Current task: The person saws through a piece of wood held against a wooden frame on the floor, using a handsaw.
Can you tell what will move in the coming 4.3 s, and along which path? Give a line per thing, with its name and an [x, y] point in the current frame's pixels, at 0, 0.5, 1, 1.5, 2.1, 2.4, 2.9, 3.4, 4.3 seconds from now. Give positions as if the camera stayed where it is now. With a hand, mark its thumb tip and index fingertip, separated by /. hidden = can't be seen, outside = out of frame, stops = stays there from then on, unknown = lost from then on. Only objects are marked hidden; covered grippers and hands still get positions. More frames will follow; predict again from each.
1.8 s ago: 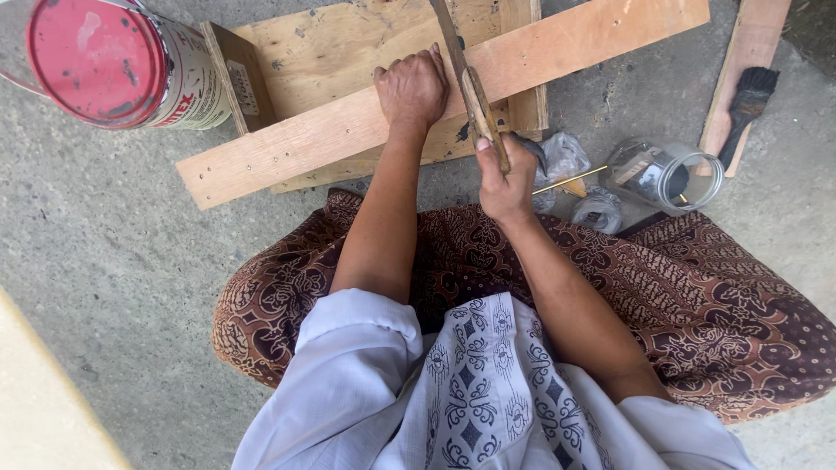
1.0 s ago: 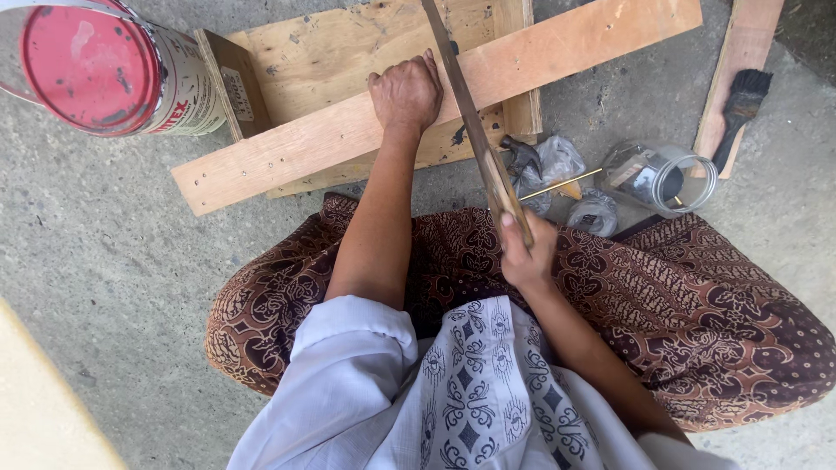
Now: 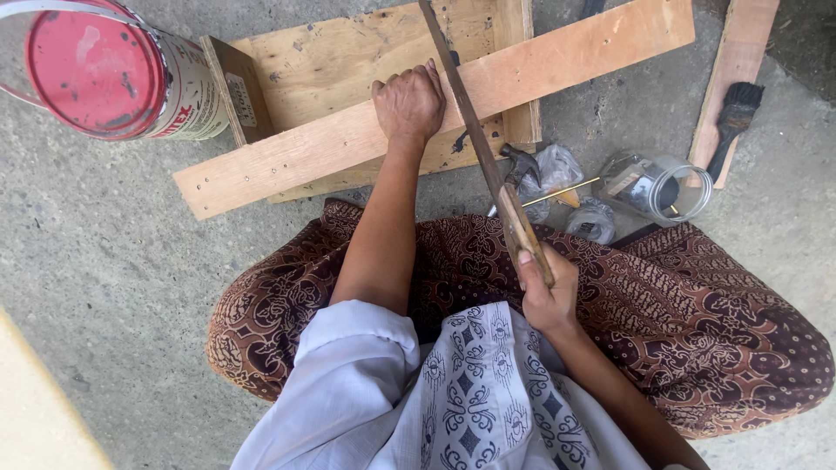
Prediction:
handsaw with wooden handle: [487, 159] [489, 155] [471, 105] [455, 47] [462, 81] [487, 136] [471, 110] [467, 78] [474, 107]
right hand: [524, 243]/[517, 256] [524, 250]/[517, 263] [502, 197]/[499, 211] [473, 117]/[474, 142] [487, 160]/[489, 186] [521, 236]/[517, 252] [502, 196]/[504, 218] [497, 157]/[496, 182] [502, 188]/[499, 207]

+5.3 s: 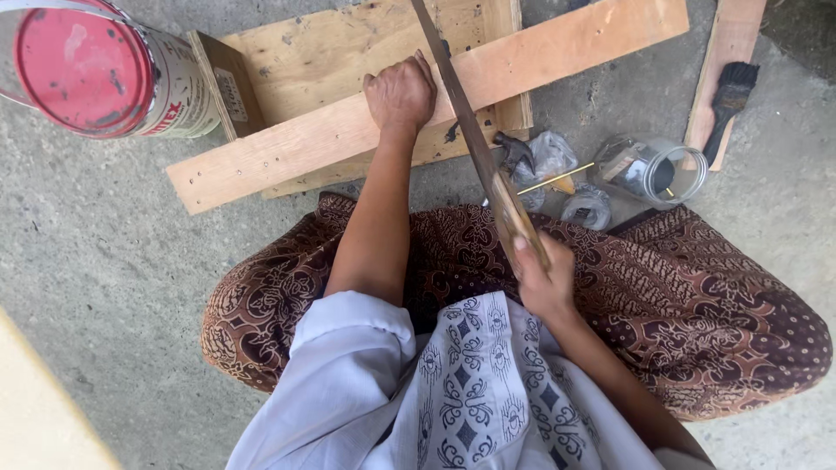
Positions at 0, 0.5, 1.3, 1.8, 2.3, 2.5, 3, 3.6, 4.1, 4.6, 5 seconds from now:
handsaw with wooden handle: [481, 148] [444, 48] [454, 71] [467, 104] [450, 49] [445, 57] [474, 110] [468, 104] [455, 63] [460, 82] [505, 175]
long plywood plank: [434, 93] [427, 86] [432, 86] [433, 76] [435, 75] [435, 84] [432, 74] [432, 82] [432, 70] stops
left hand: [415, 52]/[415, 83] [432, 103]/[400, 41] [413, 121]/[402, 63] [412, 119]/[402, 62] [416, 124]/[405, 67] [416, 117]/[402, 57] [413, 113]/[400, 58] [415, 113]/[400, 53] [413, 113]/[400, 57] stops
right hand: [520, 242]/[512, 250] [477, 112]/[475, 135] [482, 142]/[486, 170] [501, 192]/[500, 203] [479, 122]/[478, 141] [476, 129]/[479, 142] [516, 206]/[521, 222] [509, 197]/[506, 212] [490, 149]/[491, 168] [501, 172]/[502, 191] [548, 271]/[544, 279]

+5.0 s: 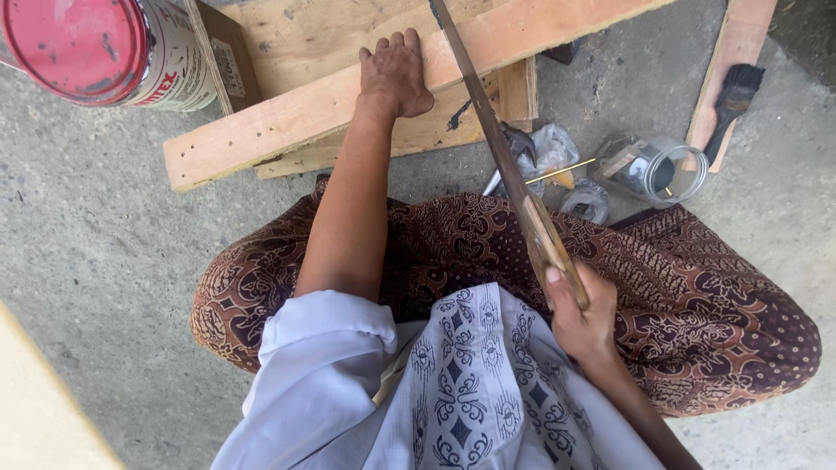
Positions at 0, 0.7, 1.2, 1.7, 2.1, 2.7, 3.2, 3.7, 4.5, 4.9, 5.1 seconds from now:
handsaw with wooden handle: [508, 170] [485, 126] [500, 160] [484, 120] [455, 51] [454, 43] [454, 48] [481, 120] [513, 178] [511, 188] [505, 181]
right hand: [547, 268]/[541, 277] [517, 219]/[516, 237] [536, 260]/[530, 262] [515, 226]/[516, 236] [483, 139]/[488, 160] [483, 123]/[489, 148] [486, 126]/[488, 155] [515, 216]/[515, 228] [559, 286]/[550, 293] [549, 299]/[544, 304] [548, 292]/[549, 309]

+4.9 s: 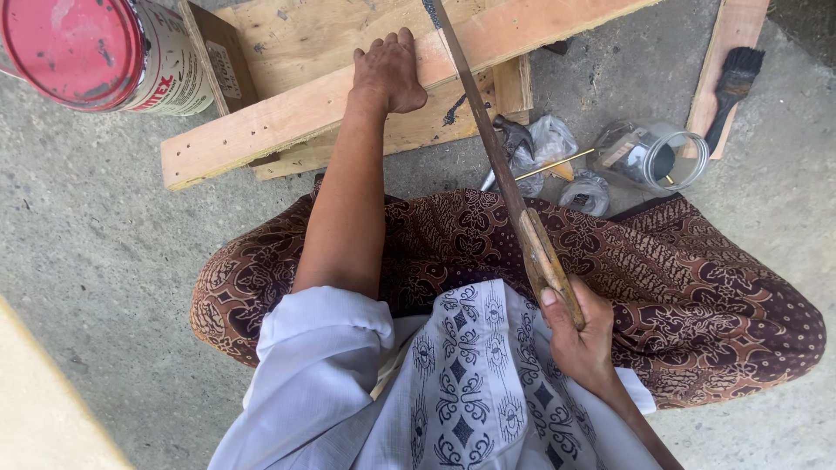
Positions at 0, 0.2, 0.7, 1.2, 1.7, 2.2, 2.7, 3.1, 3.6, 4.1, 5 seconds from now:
handsaw with wooden handle: [506, 180] [500, 173] [513, 178] [471, 80] [451, 38] [469, 88] [483, 117] [488, 137] [465, 73] [460, 44] [500, 157]
right hand: [546, 290]/[541, 296] [545, 283]/[546, 301] [563, 288]/[556, 297] [501, 176]/[506, 193] [482, 138]/[485, 160] [506, 180]/[506, 203] [523, 213]/[521, 229] [532, 243]/[525, 245] [501, 171]/[501, 186] [495, 145]/[495, 168] [544, 264]/[539, 276]

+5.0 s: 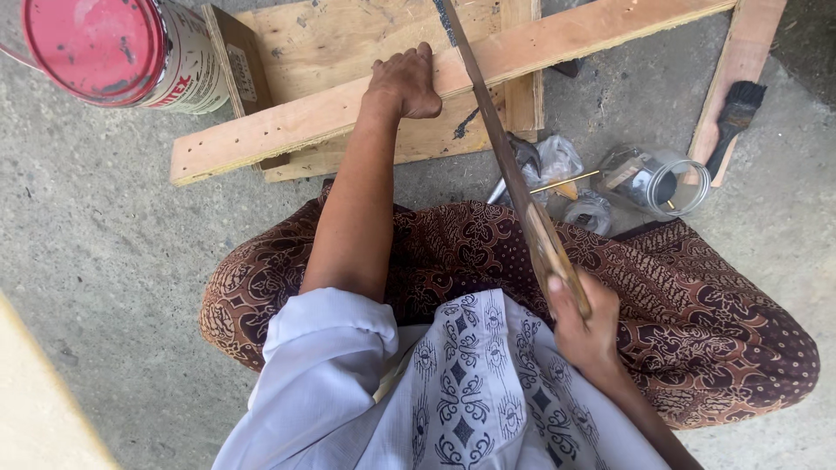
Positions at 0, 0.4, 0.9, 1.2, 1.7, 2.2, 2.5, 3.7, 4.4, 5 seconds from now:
handsaw with wooden handle: [512, 176] [495, 132] [479, 100] [500, 152] [508, 182] [503, 167] [476, 74] [475, 74] [478, 83] [481, 110]
right hand: [552, 283]/[546, 295] [525, 234]/[524, 247] [513, 193]/[512, 210] [534, 250]/[531, 261] [547, 286]/[538, 280] [539, 272]/[532, 277] [506, 169]/[510, 191] [507, 160]/[511, 184] [507, 176]/[508, 195] [507, 202]/[508, 223]

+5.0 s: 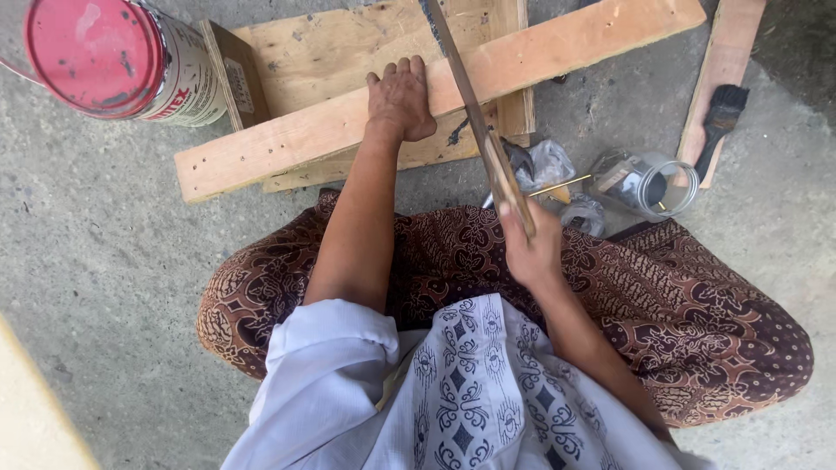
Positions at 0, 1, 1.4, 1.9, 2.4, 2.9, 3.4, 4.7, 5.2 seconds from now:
handsaw with wooden handle: [474, 112] [478, 104] [463, 71] [456, 88] [482, 132] [490, 154] [477, 84] [491, 80] [501, 79]
long plywood plank: [444, 86] [406, 74] [416, 53] [425, 70] [426, 68] [430, 75] [430, 71] [414, 63] [442, 76]
left hand: [423, 117]/[416, 61] [423, 86]/[400, 77] [419, 62]/[397, 34] [431, 40]/[401, 58] [434, 41]/[405, 62] [421, 36]/[407, 59] [428, 51]/[412, 59] [430, 70]/[425, 62] [430, 109]/[418, 51]
right hand: [502, 202]/[504, 223] [517, 197]/[517, 214] [498, 159]/[492, 169] [476, 178]/[481, 192] [521, 226]/[518, 246] [525, 250]/[520, 261] [517, 172]/[511, 187] [518, 175]/[514, 185] [534, 170]/[528, 186]

